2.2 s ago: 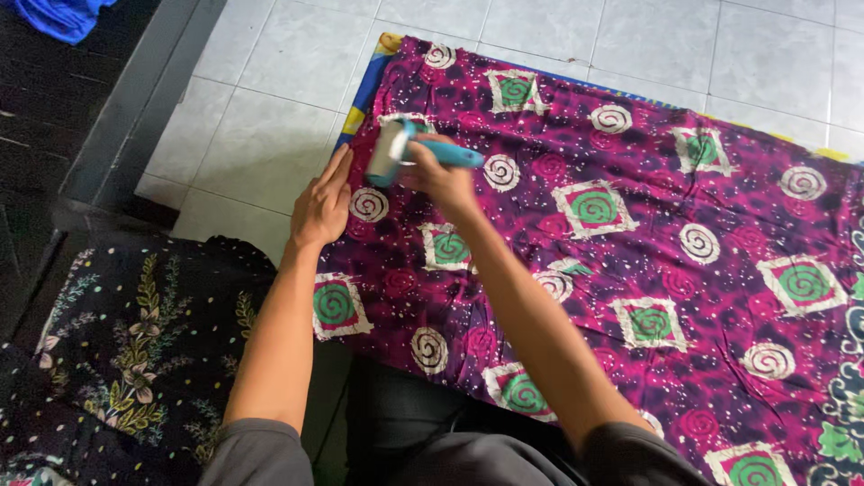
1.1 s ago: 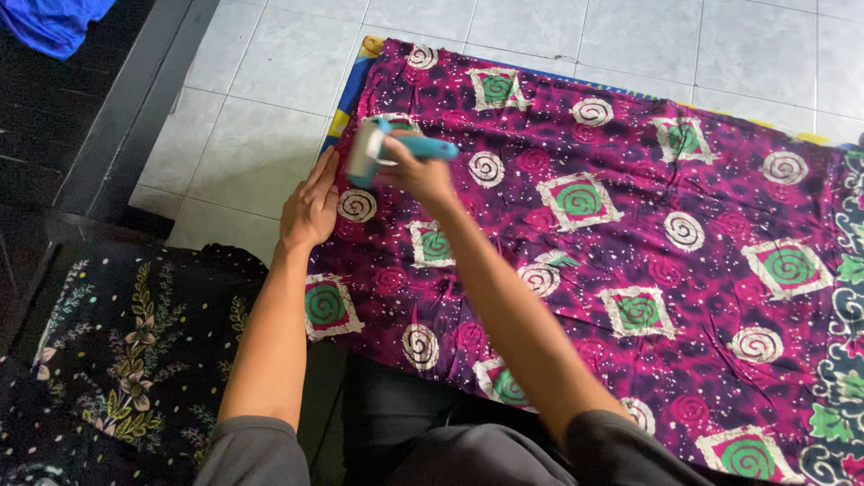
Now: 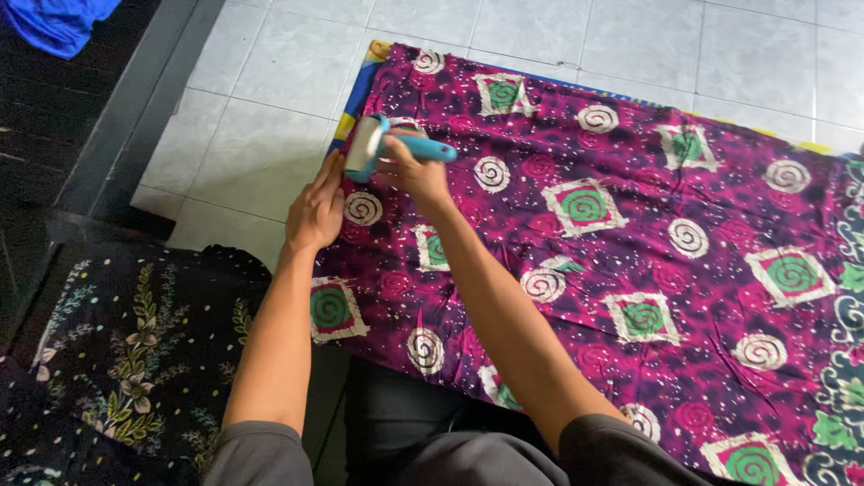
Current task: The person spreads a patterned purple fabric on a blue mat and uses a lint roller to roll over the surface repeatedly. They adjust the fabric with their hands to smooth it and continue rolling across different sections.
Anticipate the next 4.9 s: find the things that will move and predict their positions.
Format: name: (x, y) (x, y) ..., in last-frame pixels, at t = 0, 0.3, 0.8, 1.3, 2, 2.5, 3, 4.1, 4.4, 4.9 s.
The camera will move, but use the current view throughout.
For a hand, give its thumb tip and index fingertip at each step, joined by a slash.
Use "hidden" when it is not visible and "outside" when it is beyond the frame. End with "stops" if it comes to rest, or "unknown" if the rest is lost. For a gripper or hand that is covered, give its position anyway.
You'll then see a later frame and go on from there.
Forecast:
blue-handled lint roller: (387, 147) (433, 161) (514, 181) (407, 156) (467, 168) (457, 168) (566, 211) (555, 330) (499, 349) (608, 393)
left hand: (338, 193)/(339, 154) (334, 192)/(336, 154) (334, 191)/(336, 154) (335, 194)/(337, 156) (337, 192)/(339, 154) (343, 195)/(340, 156) (354, 193)/(337, 152) (445, 249)/(446, 219) (452, 297)/(453, 266) (460, 311)/(459, 278)
right hand: (393, 143)/(392, 136) (444, 157)/(439, 148) (525, 177)/(518, 169) (414, 153)/(410, 145) (479, 165)/(473, 157) (467, 161)/(462, 155) (597, 213)/(581, 202) (576, 325)/(564, 314) (512, 351)/(509, 336) (619, 394)/(610, 378)

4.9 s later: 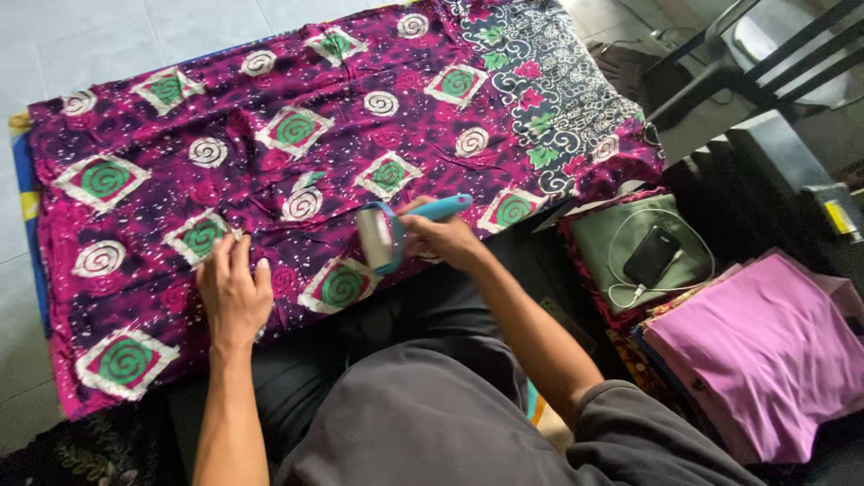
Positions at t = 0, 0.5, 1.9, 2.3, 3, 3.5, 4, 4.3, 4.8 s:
blue-handled lint roller: (402, 227) (324, 232) (372, 197) (360, 215) (344, 225) (390, 213) (306, 252) (404, 223) (328, 253)
left hand: (264, 260)/(245, 237) (261, 256)/(260, 236) (268, 238)/(258, 249) (273, 246)/(266, 253) (263, 250)/(267, 237) (263, 255)/(250, 230) (267, 250)/(257, 220) (269, 250)/(246, 217) (250, 249)/(239, 224)
right hand: (403, 220)/(400, 218) (324, 225)/(323, 218) (372, 192)/(372, 190) (356, 208)/(357, 206) (347, 223)/(348, 218) (389, 209)/(388, 207) (305, 253)/(307, 247) (411, 222)/(412, 218) (334, 252)/(334, 245)

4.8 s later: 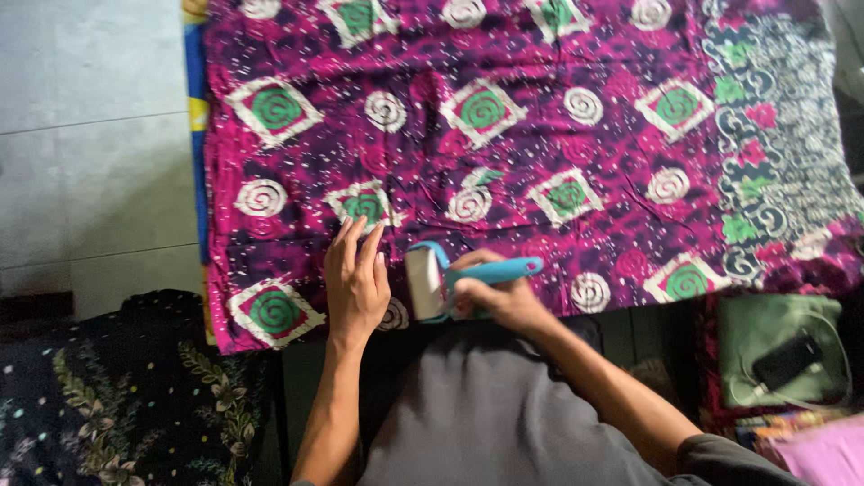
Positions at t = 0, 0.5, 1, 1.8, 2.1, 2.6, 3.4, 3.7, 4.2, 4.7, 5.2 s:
blue-handled lint roller: (455, 278) (605, 271) (464, 279) (453, 287) (537, 274) (509, 268) (603, 270) (451, 278) (623, 271) (441, 285) (622, 272)
left hand: (379, 252)/(377, 223) (385, 260)/(374, 231) (398, 271)/(390, 234) (400, 269)/(388, 228) stops
right hand: (465, 282)/(461, 268) (605, 270)/(599, 261) (470, 280)/(464, 268) (458, 290)/(456, 278) (544, 279)/(540, 267) (513, 271)/(510, 261) (606, 272)/(601, 262) (453, 282)/(450, 270) (625, 272)/(622, 261) (446, 289)/(445, 275) (620, 273)/(618, 262)

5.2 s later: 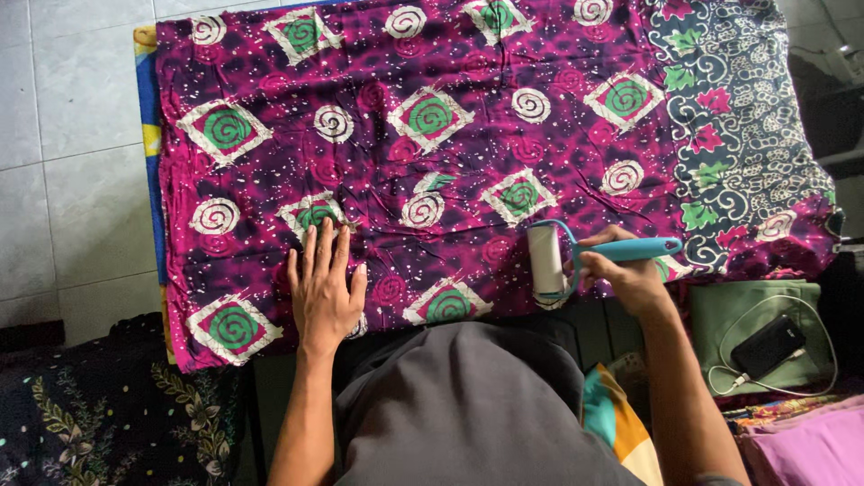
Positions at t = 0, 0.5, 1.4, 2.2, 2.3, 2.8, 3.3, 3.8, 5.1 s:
blue-handled lint roller: (583, 255) (408, 289) (405, 290) (475, 280) (424, 290) (585, 269) (428, 202) (567, 196) (518, 186)
left hand: (362, 267)/(343, 224) (360, 264)/(345, 224) (362, 265)/(343, 225) (363, 265)/(343, 225) (361, 266)/(344, 225) (361, 269)/(343, 228) (357, 215)/(350, 181) (363, 214)/(354, 175) (359, 210)/(348, 171)
right hand: (581, 255)/(579, 245) (409, 295)/(409, 281) (406, 297)/(406, 282) (473, 288)/(471, 276) (422, 301)/(422, 285) (581, 273)/(580, 261) (423, 207)/(427, 196) (557, 198)/(564, 187) (513, 188)/(516, 176)

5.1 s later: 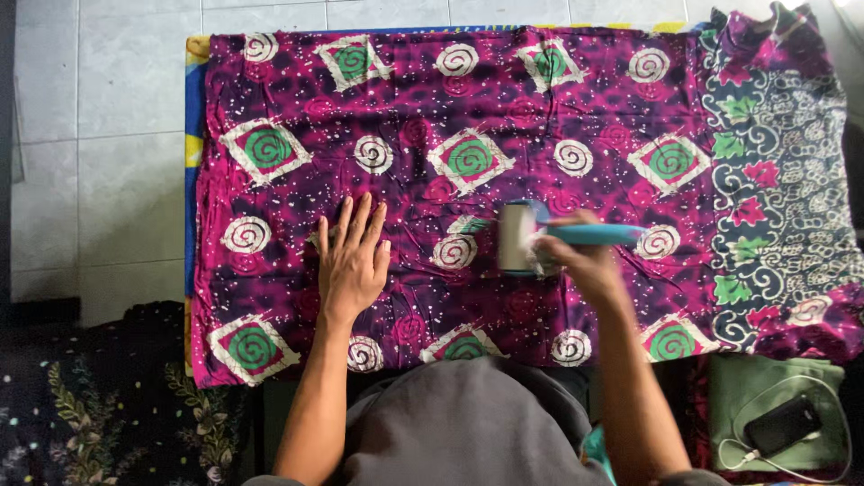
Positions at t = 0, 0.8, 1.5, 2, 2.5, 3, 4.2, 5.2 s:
blue-handled lint roller: (551, 236) (617, 245) (474, 236) (548, 235) (505, 243) (502, 245) (422, 251) (431, 249)
right hand: (545, 239)/(550, 226) (601, 248)/(607, 235) (472, 243)/(477, 227) (543, 239)/(546, 225) (498, 247)/(506, 232) (493, 248)/(500, 233) (417, 258)/(424, 242) (426, 253)/(434, 239)

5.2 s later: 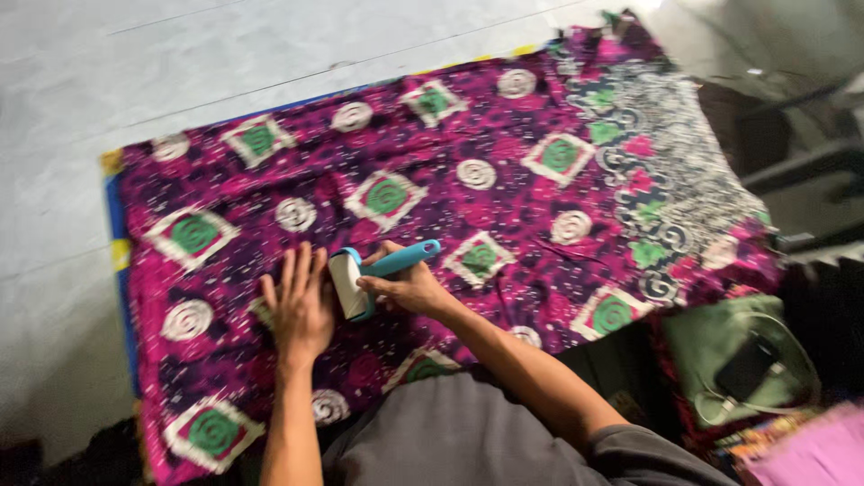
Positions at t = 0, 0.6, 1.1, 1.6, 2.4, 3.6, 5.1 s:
blue-handled lint roller: (371, 275) (526, 229) (378, 274) (534, 226) (518, 232) (558, 210) (365, 215)
left hand: (329, 285)/(318, 249) (328, 285)/(320, 255) (320, 288)/(316, 255) (324, 286)/(317, 253) (322, 286)/(316, 254) (326, 275)/(319, 249) (318, 237)/(314, 211)
right hand: (366, 281)/(373, 266) (517, 233)/(520, 221) (374, 283)/(381, 268) (524, 233)/(526, 220) (513, 238)/(515, 226) (549, 211)/(551, 201) (358, 217)/(362, 203)

